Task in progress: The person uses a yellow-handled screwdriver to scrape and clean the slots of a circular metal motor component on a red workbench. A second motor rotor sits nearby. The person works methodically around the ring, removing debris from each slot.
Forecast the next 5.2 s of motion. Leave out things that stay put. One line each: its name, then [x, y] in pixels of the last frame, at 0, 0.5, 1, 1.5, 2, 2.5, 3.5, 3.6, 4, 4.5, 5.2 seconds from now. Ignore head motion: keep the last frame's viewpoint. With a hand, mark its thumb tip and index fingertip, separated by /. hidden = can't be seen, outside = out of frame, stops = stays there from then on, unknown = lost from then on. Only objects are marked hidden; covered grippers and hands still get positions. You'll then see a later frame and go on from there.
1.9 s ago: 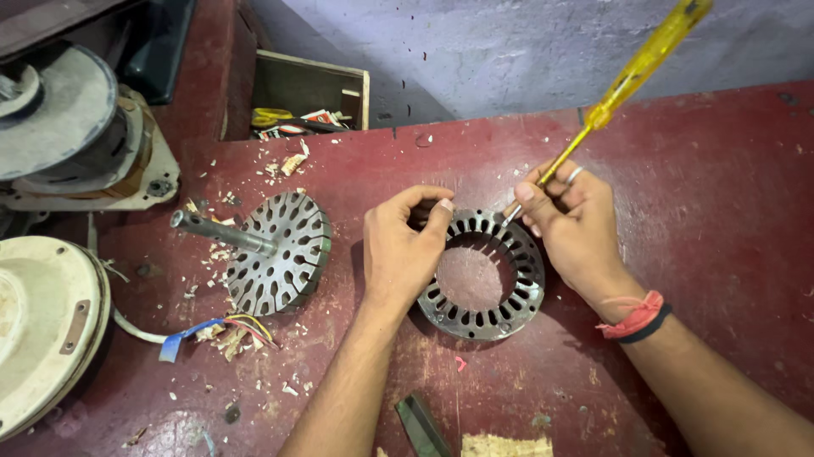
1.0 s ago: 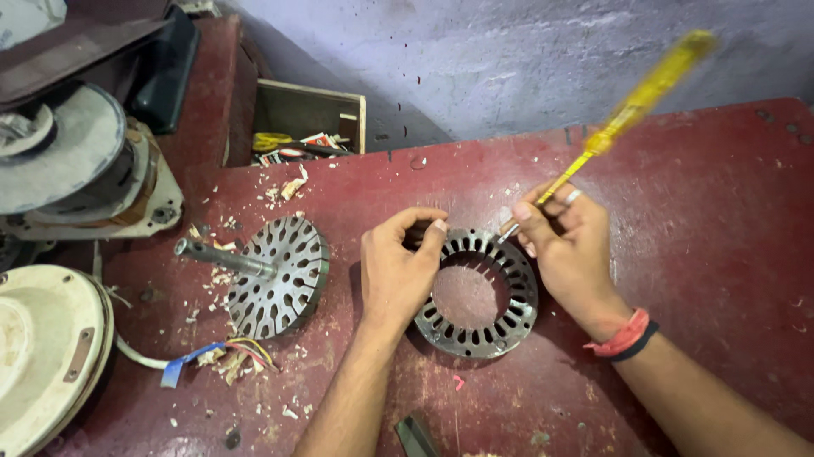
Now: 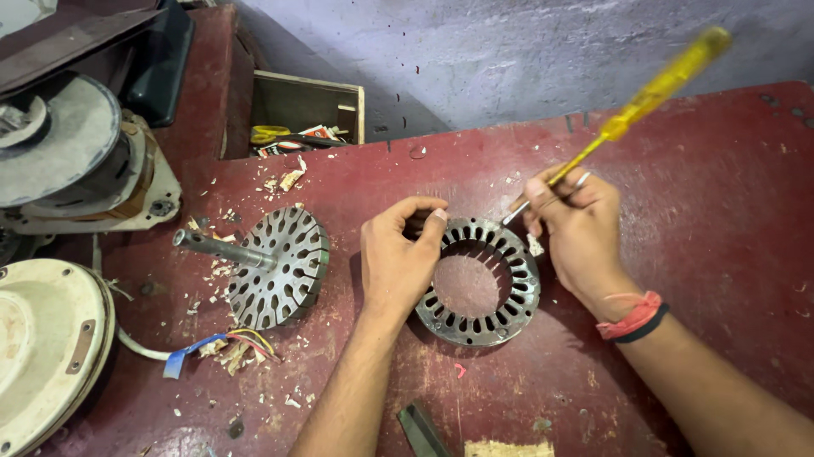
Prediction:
yellow-handled screwdriver: [614, 128] [588, 138] [593, 133] [587, 130] [636, 138] [630, 138] [612, 148] [612, 154] [575, 276] [543, 315] [536, 314]
left hand: [440, 212]/[442, 205] [441, 211]/[443, 205] [441, 213]/[443, 206] [462, 230]/[461, 202] [471, 248]/[459, 176] [470, 256]/[459, 185] [462, 244]/[434, 168] [457, 237]/[424, 168] [457, 240]/[441, 187] [456, 238]/[441, 194] [457, 237]/[441, 196]
right hand: [532, 184]/[531, 189] [513, 201]/[516, 203] [521, 196]/[521, 199] [518, 196]/[522, 203] [557, 170]/[560, 177] [552, 171]/[555, 177] [516, 195]/[516, 199] [513, 195]/[512, 197] [488, 239]/[492, 234] [483, 259]/[479, 249] [480, 257]/[486, 253]

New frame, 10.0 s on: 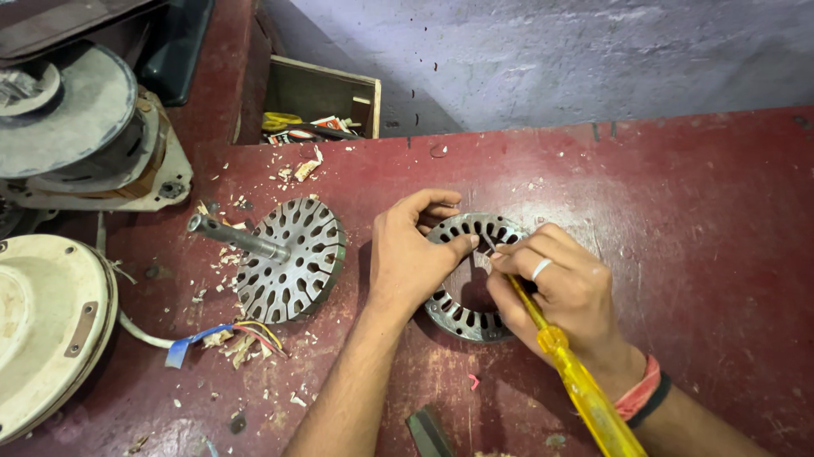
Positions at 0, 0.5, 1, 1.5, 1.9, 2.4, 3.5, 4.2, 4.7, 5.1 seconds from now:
yellow-handled screwdriver: [552, 340] [552, 326] [552, 309] [553, 317] [551, 317] [553, 305] [554, 318] [551, 330] [552, 307] [550, 334]

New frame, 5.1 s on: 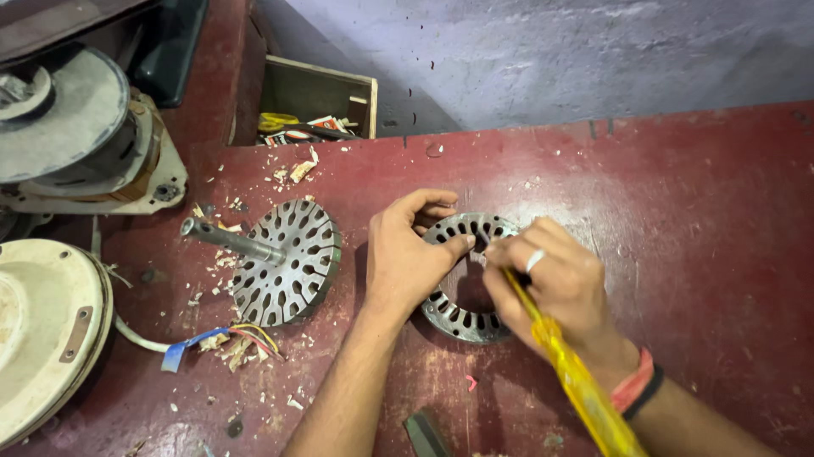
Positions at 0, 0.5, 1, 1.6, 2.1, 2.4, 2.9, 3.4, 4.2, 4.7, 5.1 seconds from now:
yellow-handled screwdriver: [547, 333] [546, 309] [548, 307] [548, 308] [553, 305] [654, 226] [628, 231] [634, 211] [615, 225] [624, 221] [612, 231]
right hand: [494, 258]/[497, 254] [495, 254]/[500, 253] [493, 255]/[500, 251] [493, 259]/[499, 252] [496, 245]/[495, 243] [539, 201]/[553, 191] [515, 234]/[510, 219] [517, 219]/[519, 214] [507, 222]/[509, 221] [510, 218]/[513, 220] [502, 225]/[503, 223]

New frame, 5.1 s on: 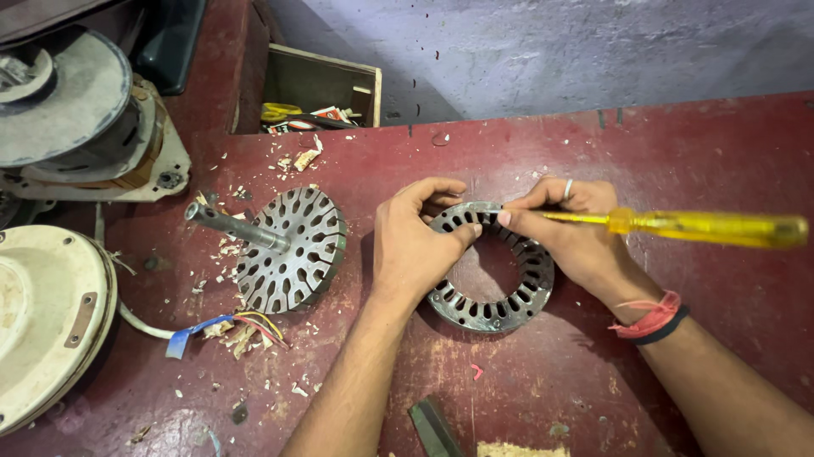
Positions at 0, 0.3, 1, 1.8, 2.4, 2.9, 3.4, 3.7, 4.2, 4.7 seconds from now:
yellow-handled screwdriver: [621, 221] [625, 221] [620, 224] [614, 238] [619, 237] [617, 240] [620, 233] [619, 231] [617, 233] [627, 226]

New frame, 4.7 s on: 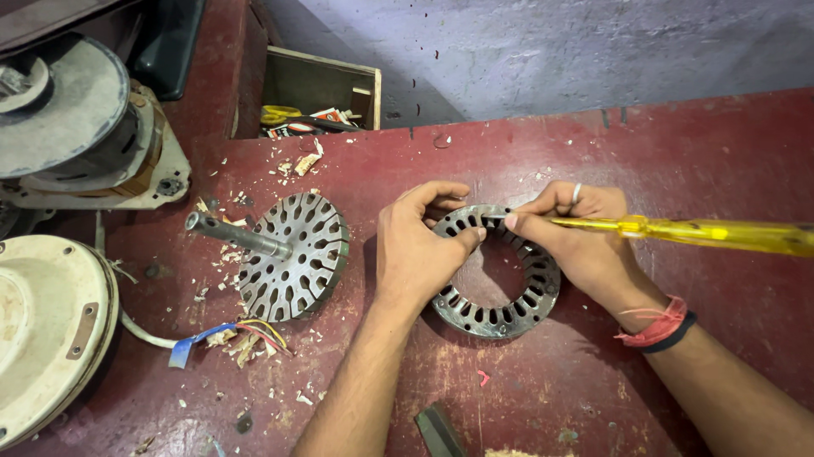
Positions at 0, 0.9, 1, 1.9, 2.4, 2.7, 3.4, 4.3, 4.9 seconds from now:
yellow-handled screwdriver: [632, 227] [635, 228] [647, 227] [629, 229] [646, 225] [644, 223] [622, 222] [649, 210] [659, 233]
right hand: [517, 221]/[521, 222] [518, 217]/[521, 219] [522, 213]/[522, 215] [512, 217]/[512, 215] [522, 209]/[521, 210] [521, 208]/[519, 211] [510, 214]/[510, 216] [529, 202]/[529, 204] [529, 219]/[531, 220]

